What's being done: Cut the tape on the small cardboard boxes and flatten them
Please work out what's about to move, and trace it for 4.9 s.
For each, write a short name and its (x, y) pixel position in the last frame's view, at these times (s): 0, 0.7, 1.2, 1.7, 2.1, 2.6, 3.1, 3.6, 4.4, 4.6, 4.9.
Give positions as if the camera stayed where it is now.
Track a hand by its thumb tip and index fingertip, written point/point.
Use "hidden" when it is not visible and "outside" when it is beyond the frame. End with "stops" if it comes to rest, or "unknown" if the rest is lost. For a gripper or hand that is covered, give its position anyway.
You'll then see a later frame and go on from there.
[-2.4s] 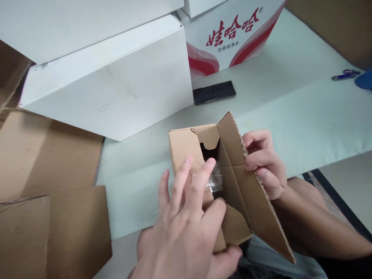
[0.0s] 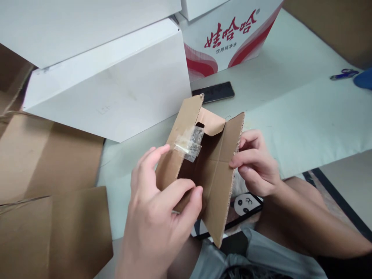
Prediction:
left hand: (190, 183)/(193, 190) (190, 196)/(197, 190) (190, 200)/(195, 193) (191, 191)/(193, 181) (193, 198)/(194, 192) (193, 193)/(194, 188) (191, 185)/(192, 185) (193, 195)/(194, 189) (192, 190)/(193, 187) (193, 184)/(192, 185) (195, 179)/(190, 187)
right hand: (234, 166)/(226, 170) (234, 165)/(228, 168) (232, 165)/(227, 169) (230, 166)/(226, 169) (230, 165)/(226, 170) (230, 165)/(227, 169) (229, 165)/(226, 170) (228, 164)/(226, 171) (226, 166)/(226, 169) stops

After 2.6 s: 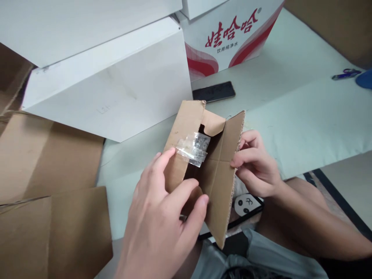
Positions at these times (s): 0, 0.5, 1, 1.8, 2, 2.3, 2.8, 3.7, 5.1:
small brown cardboard box: (204, 167) (202, 166) (205, 166) (205, 165) (205, 164) (205, 163) (203, 162) (201, 161) (198, 160)
left hand: (193, 194)/(195, 188) (191, 185)/(192, 185) (194, 195)/(195, 190) (193, 190)/(194, 187) (194, 184)/(193, 185) (195, 179)/(190, 188) (192, 179)/(189, 188) (192, 181)/(188, 186) (176, 175)/(184, 150)
right hand: (231, 165)/(229, 170) (230, 166)/(227, 170) (229, 165)/(228, 172) (227, 167)/(227, 170) (227, 168)/(227, 170) (226, 169)/(228, 170) (226, 168)/(226, 170) (227, 167)/(224, 169) (226, 165)/(210, 159)

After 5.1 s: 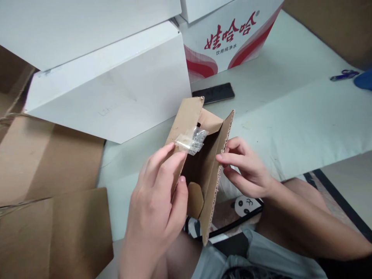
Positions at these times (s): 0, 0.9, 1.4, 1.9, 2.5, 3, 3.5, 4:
small brown cardboard box: (198, 161) (177, 155) (201, 121) (215, 125) (193, 121) (188, 151) (197, 157) (218, 155)
white utility knife: hidden hidden (237, 166) hidden hidden (228, 160) (233, 133) (315, 109)
left hand: (177, 176)/(184, 152) (175, 186)/(166, 153) (152, 150)/(165, 141) unknown
right hand: (226, 166)/(209, 161) (222, 163)/(212, 161) (243, 161)/(233, 127) (254, 157)/(238, 146) (233, 138)/(218, 123) (225, 154)/(226, 148) (233, 140)/(232, 137) (298, 112)/(303, 108)

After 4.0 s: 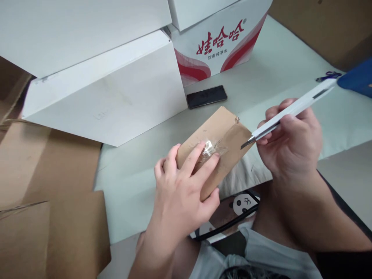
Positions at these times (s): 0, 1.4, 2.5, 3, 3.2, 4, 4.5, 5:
small brown cardboard box: (210, 155) (211, 152) (211, 152) (211, 153) (211, 152) (212, 153) (212, 153) (195, 150)
white utility knife: (291, 111) (259, 136) (266, 132) (267, 132) (269, 135) (272, 139) (282, 135) (272, 126)
left hand: (210, 184)/(215, 156) (214, 184)/(222, 158) (213, 183)/(220, 157) (212, 184)/(220, 157) (211, 183)/(219, 157) (212, 183)/(218, 158) (213, 184)/(218, 157) (190, 182)/(192, 152)
right hand: (277, 114)/(282, 110) (228, 142)/(239, 143) (231, 138)/(244, 137) (232, 138)/(246, 137) (233, 141)/(247, 141) (236, 143)/(249, 145) (250, 137)/(263, 138) (255, 128)/(260, 124)

